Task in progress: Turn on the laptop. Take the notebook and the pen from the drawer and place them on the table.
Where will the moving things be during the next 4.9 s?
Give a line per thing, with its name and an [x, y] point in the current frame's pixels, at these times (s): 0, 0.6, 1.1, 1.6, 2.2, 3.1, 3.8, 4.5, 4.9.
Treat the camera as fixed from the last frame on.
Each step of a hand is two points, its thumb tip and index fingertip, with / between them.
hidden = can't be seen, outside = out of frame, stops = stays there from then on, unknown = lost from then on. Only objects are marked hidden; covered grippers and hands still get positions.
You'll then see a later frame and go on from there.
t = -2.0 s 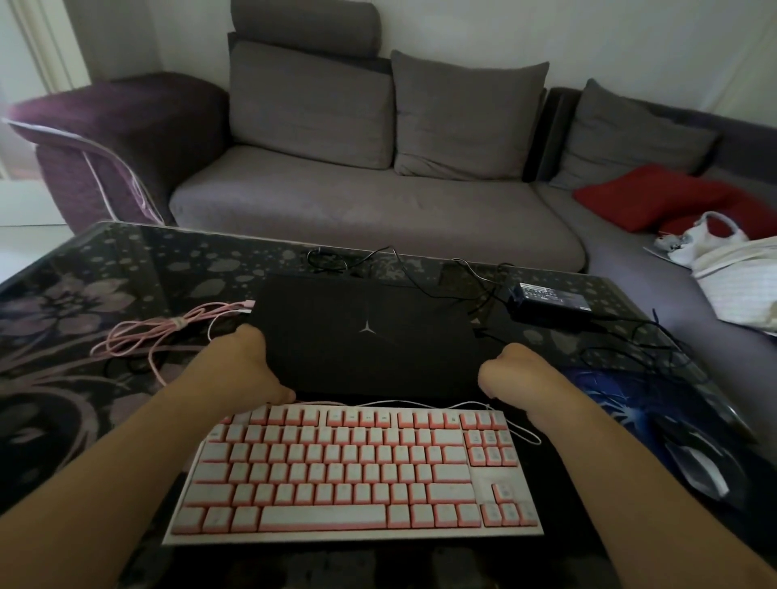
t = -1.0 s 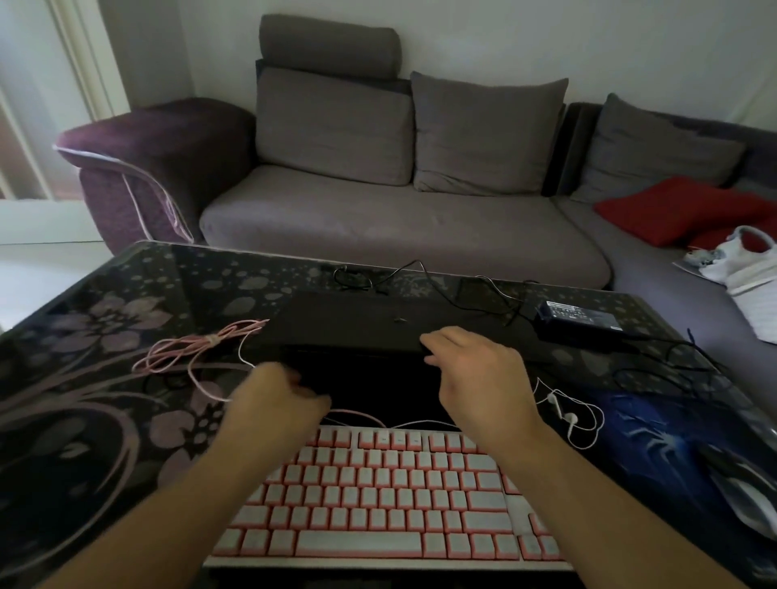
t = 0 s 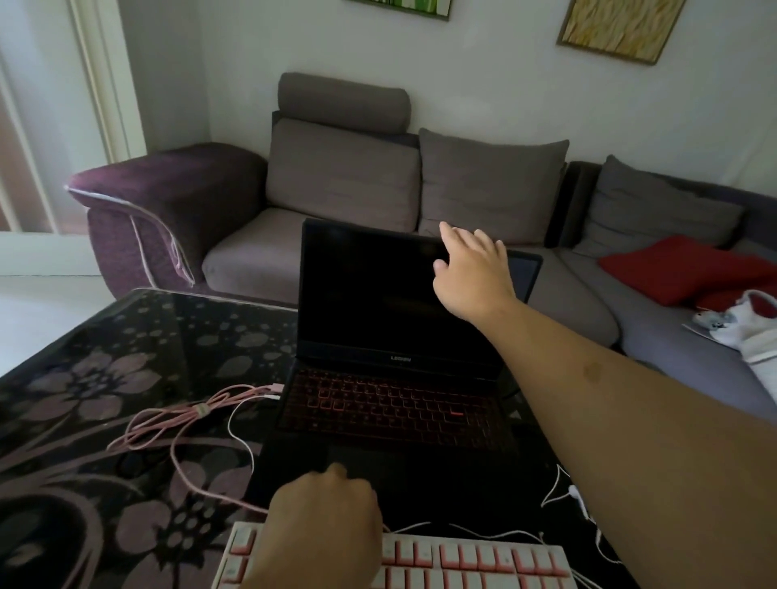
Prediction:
black marker with red caps: hidden hidden hidden hidden hidden outside outside outside [775, 544]
left hand: [379, 504]/[361, 506] [422, 483]/[420, 496] outside outside outside outside outside outside outside
right hand: [445, 259]/[449, 222] [594, 365]/[581, 319] outside outside outside outside outside outside outside

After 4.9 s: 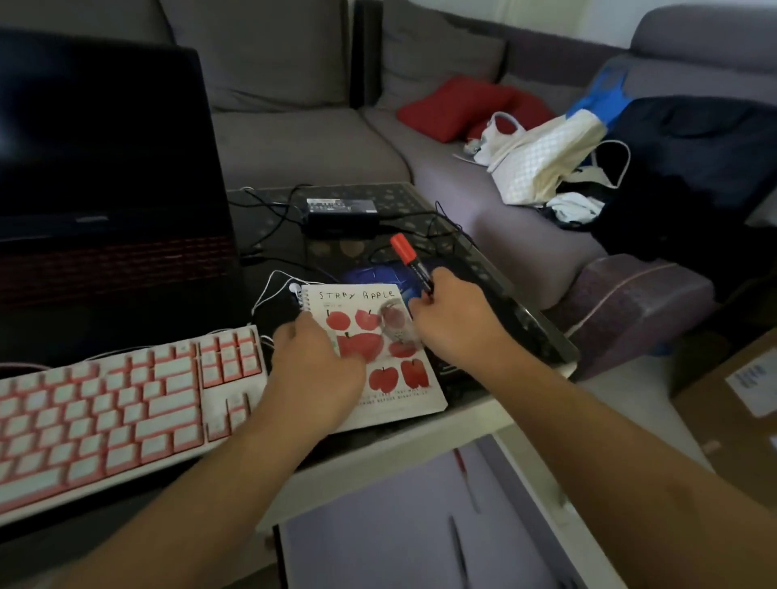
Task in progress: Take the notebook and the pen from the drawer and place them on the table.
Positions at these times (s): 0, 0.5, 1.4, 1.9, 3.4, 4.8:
drawer with dark front and pale interior: [419, 525] [419, 525] [419, 525] [419, 525] [424, 568] [398, 489]
black marker with red caps: [416, 267] [447, 468] [463, 492] [383, 328] [395, 322] [395, 322]
clear pens: [461, 540] [461, 540] [444, 372] [437, 301] [419, 313] [419, 313]
left hand: [354, 351]/[335, 317] [462, 475]/[467, 483] [489, 490]/[483, 500] [414, 304]/[383, 333] outside [388, 406]/[407, 372]
right hand: [411, 297]/[422, 299] [489, 532]/[475, 532] [468, 526]/[468, 529] [450, 328]/[454, 346] outside [451, 405]/[431, 404]

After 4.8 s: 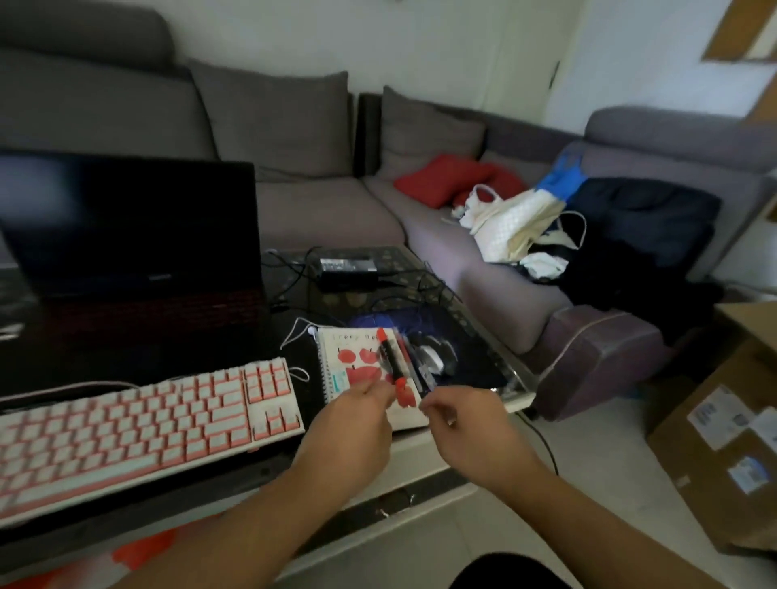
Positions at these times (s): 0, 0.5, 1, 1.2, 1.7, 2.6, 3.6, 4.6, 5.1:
spiral notebook with red apples: [364, 374] [362, 371] [365, 379] [358, 380] [362, 369] [304, 359] outside outside outside
black marker with red caps: [392, 359] [392, 359] [390, 356] [361, 359] [350, 363] [286, 353] outside outside outside
clear pens: [414, 362] [414, 362] [414, 362] [414, 362] [414, 362] [411, 337] outside outside outside
white and teal eraser: [341, 381] [341, 381] [332, 375] [329, 372] [319, 364] [244, 352] outside outside outside
transparent plastic protractor and ruler set: hidden hidden [375, 356] hidden hidden hidden hidden outside outside
left hand: [383, 408]/[397, 385] [356, 393]/[326, 376] [376, 378]/[369, 364] [365, 371]/[366, 359] [363, 350]/[357, 348] [298, 341]/[297, 338] outside outside outside
right hand: [428, 409]/[414, 409] [388, 382]/[384, 353] [377, 369]/[377, 361] [369, 373]/[360, 369] [436, 355]/[430, 363] [421, 361]/[422, 365] outside outside outside

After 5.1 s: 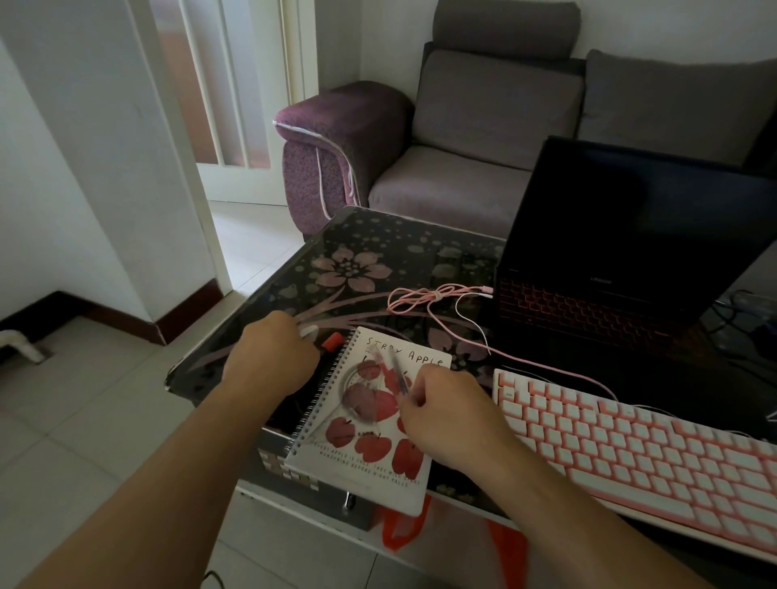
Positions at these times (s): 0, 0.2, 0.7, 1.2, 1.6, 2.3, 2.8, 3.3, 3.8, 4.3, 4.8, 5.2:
black marker with red caps: [322, 352] [318, 352] [327, 345] [396, 317] [393, 323] stops
clear pens: [393, 370] [393, 370] [399, 376] [407, 374] [406, 376] [393, 376] [396, 374] [387, 367] [377, 384] stops
white and teal eraser: [308, 330] [307, 340] hidden hidden hidden hidden [298, 353] stops
transparent plastic protractor and ruler set: [362, 395] [362, 395] [362, 395] [362, 395] [362, 395] [362, 384] [335, 307] [331, 299] [336, 302] [267, 293] [310, 320] hidden
left hand: [311, 341]/[302, 354] [318, 348]/[303, 332] [335, 351]/[319, 331] [390, 316]/[406, 309] [371, 331]/[369, 338] [360, 389]/[344, 372] [325, 295]/[323, 306] [346, 284]/[336, 290] [338, 283]/[336, 289] [266, 287]/[262, 271] [296, 327]/[295, 315] [379, 377]/[368, 366]
right hand: [401, 392]/[413, 407] [398, 390]/[411, 399] [399, 392]/[412, 398] [399, 391]/[415, 404] [400, 384]/[412, 387] [396, 397]/[406, 399] [391, 392]/[403, 397] [381, 384]/[391, 394] [378, 378]/[381, 392] [371, 384]/[380, 393] [372, 384]/[385, 382] [364, 419]/[372, 380]

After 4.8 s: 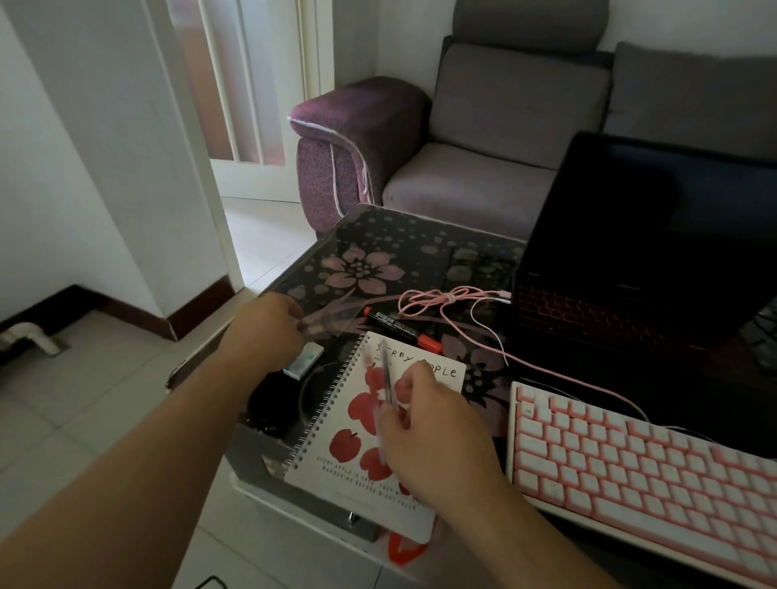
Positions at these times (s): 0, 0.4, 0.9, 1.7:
spiral notebook with red apples: [374, 431] [374, 431] [388, 425] [392, 418]
left hand: [302, 330]/[303, 318] [388, 387]/[377, 374] [343, 517]/[397, 371] [344, 499]/[397, 365]
right hand: [380, 396]/[394, 394] [370, 433]/[380, 390] [386, 525]/[412, 382] [391, 517]/[413, 384]

